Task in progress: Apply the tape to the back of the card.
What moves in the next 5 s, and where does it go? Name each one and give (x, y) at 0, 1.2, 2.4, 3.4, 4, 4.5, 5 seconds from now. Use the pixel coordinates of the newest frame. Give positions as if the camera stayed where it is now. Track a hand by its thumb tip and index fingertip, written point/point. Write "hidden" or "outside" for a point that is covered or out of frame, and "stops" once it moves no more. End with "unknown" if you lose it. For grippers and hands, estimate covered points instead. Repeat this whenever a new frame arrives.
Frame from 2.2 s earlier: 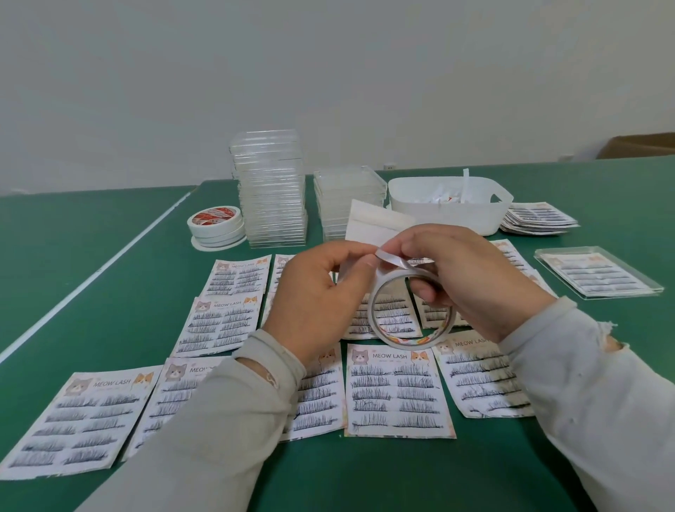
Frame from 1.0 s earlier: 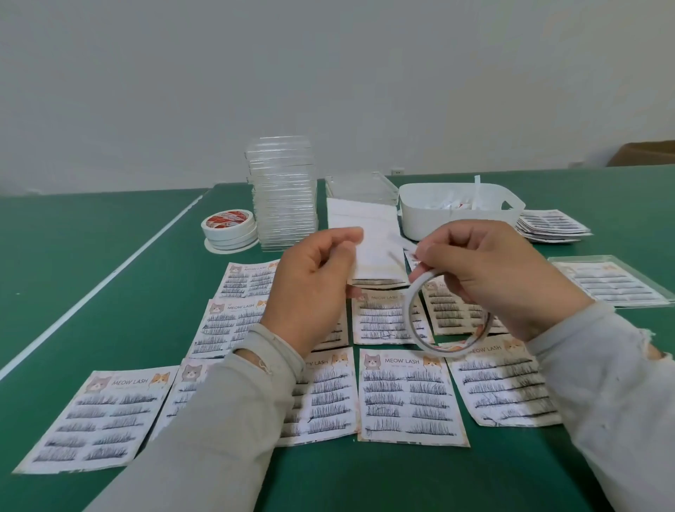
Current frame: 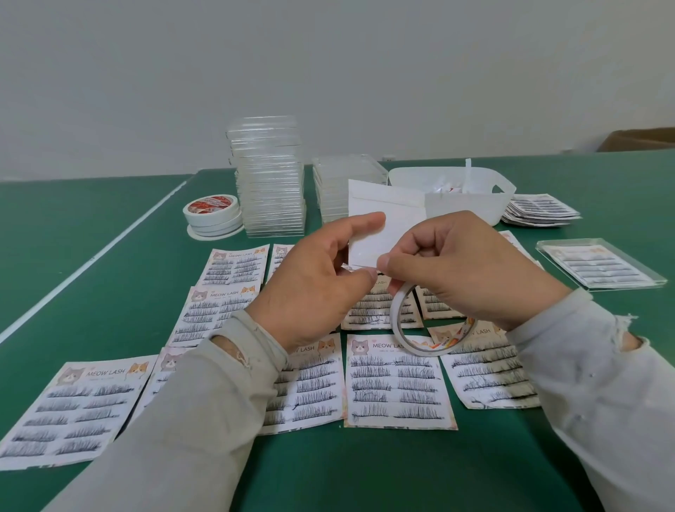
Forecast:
white-backed eyelash card: (385, 222) (393, 221) (375, 212) (385, 206) (352, 193) (356, 197) (358, 185)
thin roll of double-sided tape: (433, 315) (442, 316) (459, 306) (458, 296) (443, 289) (450, 293) (432, 307)
left hand: (372, 273)/(380, 215) (369, 265)/(393, 219) (351, 247)/(369, 199) (368, 243)/(373, 211) (348, 227)/(370, 200) (379, 235)/(371, 196) (375, 240)/(362, 206)
right hand: (377, 258)/(388, 277) (378, 257)/(397, 280) (388, 251)/(412, 274) (387, 237)/(420, 262) (392, 239)/(406, 264) (385, 235)/(408, 264) (383, 240)/(393, 264)

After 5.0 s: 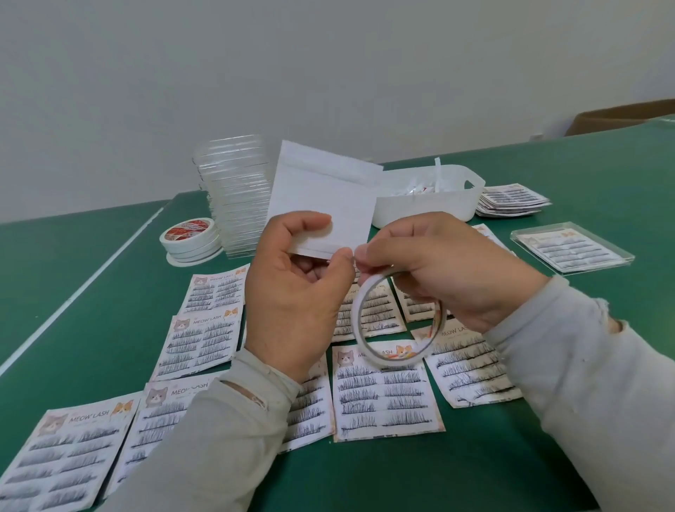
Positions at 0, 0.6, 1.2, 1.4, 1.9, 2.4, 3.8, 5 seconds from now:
white-backed eyelash card: (323, 201) (325, 226) (273, 215) (302, 219) (338, 216) (336, 231) (364, 273) (370, 278)
thin roll of double-sided tape: (398, 318) (374, 265) (379, 239) (381, 296) (378, 315) stops
left hand: (347, 252)/(328, 222) (327, 234)/(350, 252) (274, 230)/(291, 212) (298, 240)/(273, 197) (322, 245)/(320, 221) (303, 245)/(307, 238) (325, 242)/(331, 257) (335, 256)/(328, 255)
right hand: (354, 252)/(366, 274) (392, 234)/(361, 223) (393, 232)/(369, 198) (369, 303)/(349, 261) (352, 250)/(356, 253) (383, 221)/(371, 242) (368, 237)/(355, 240) (353, 258)/(358, 250)

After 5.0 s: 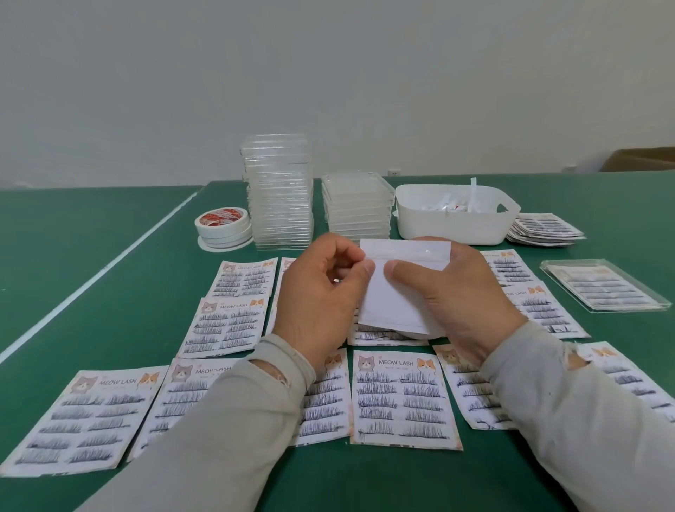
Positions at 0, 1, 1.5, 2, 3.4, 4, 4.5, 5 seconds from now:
white-backed eyelash card: (401, 287) (400, 284) (402, 283) (400, 281) (396, 275) (356, 246) (360, 239) (385, 241)
left hand: (369, 261)/(364, 260) (366, 257)/(360, 250) (365, 257)/(361, 253) (364, 253)/(357, 253) (382, 274)/(388, 274) (340, 248)/(349, 243) (328, 252)/(355, 245) (351, 246)/(365, 242)
right hand: (386, 266)/(391, 258) (383, 260)/(395, 251) (385, 259)/(393, 249) (386, 258)/(395, 249) (408, 227)/(394, 233) (470, 187)/(476, 189) (390, 242)/(396, 271) (397, 229)/(382, 246)

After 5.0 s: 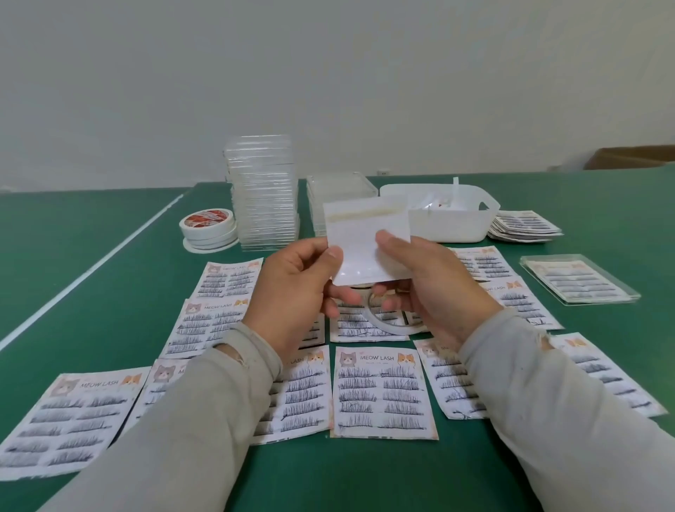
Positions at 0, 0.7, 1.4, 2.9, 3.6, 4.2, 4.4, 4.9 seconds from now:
white-backed eyelash card: (367, 241) (381, 229) (386, 224) (387, 228) (387, 230) (391, 230) (394, 230) (389, 232)
left hand: (335, 247)/(348, 243) (335, 257)/(324, 242) (352, 260)/(339, 247) (344, 257)/(344, 254) (345, 258)/(331, 240) (318, 232)/(319, 261) (351, 254)/(357, 251) (352, 258)/(355, 255)
right hand: (378, 229)/(365, 246) (374, 237)/(371, 236) (377, 236)/(375, 230) (372, 238)/(370, 228) (375, 242)/(372, 233) (378, 241)/(376, 231) (381, 238)/(380, 228) (375, 242)/(374, 230)

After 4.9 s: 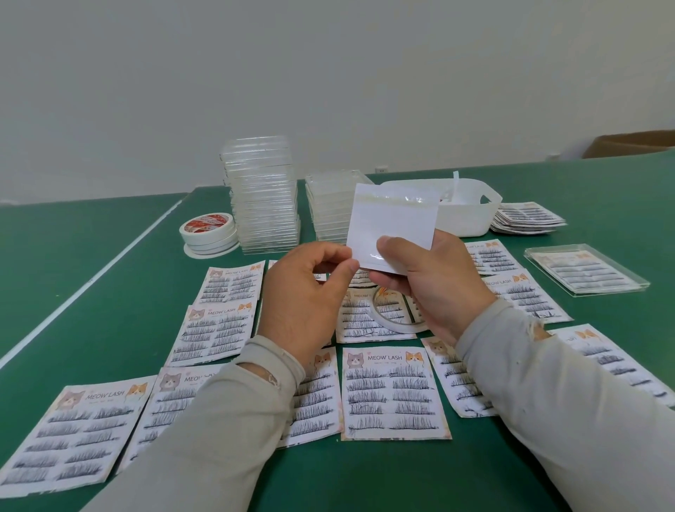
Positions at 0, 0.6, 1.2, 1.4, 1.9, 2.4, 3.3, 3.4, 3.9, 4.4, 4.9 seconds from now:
left hand: (355, 257)/(358, 254) (355, 260)/(354, 257) (341, 254)/(338, 249) (329, 248)/(337, 243) (347, 253)/(350, 239) (352, 250)/(344, 243) (352, 252)/(342, 242) (351, 252)/(346, 239) (351, 253)/(346, 250) (350, 256)/(349, 246) (345, 248)/(348, 243)

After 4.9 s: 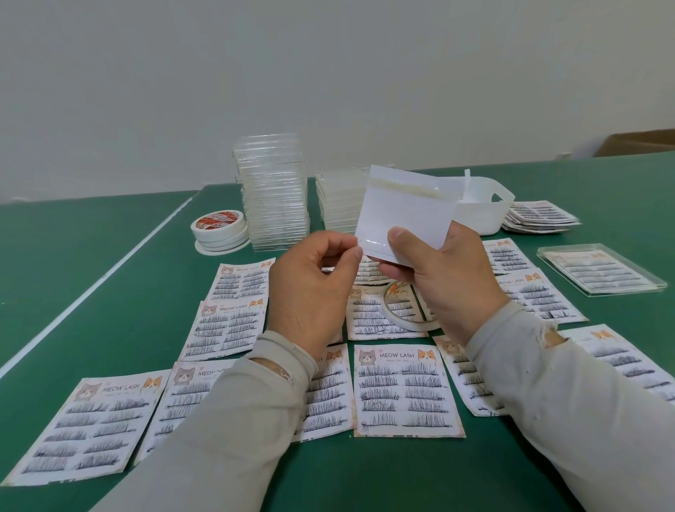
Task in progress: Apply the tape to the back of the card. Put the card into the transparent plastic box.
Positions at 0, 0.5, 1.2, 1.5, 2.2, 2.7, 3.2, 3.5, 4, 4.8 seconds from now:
white-backed eyelash card: (407, 216) (404, 215) (399, 220) (393, 221) (361, 233) (331, 222) (339, 230) (361, 221) (448, 180) (429, 208)
transparent plastic box: (343, 179) (343, 179) (343, 179) (343, 179) (343, 179) (343, 179) (343, 179) (343, 179) (359, 175) (401, 253)
left hand: (358, 245)/(361, 240) (362, 248)/(364, 243) (355, 247)/(359, 251) (351, 248)/(354, 259) (344, 250)/(351, 261) (315, 245)/(319, 232) (307, 248)/(330, 232) (337, 254)/(343, 239) (350, 175)/(356, 168) (369, 269)/(397, 245)
right hand: (392, 227)/(392, 216) (388, 227)/(388, 214) (385, 228)/(385, 218) (382, 231)/(378, 224) (382, 229)/(387, 237) (443, 202)/(439, 211) (480, 169)/(476, 186) (418, 219)/(402, 225) (469, 203)/(456, 203) (435, 224)/(408, 229)

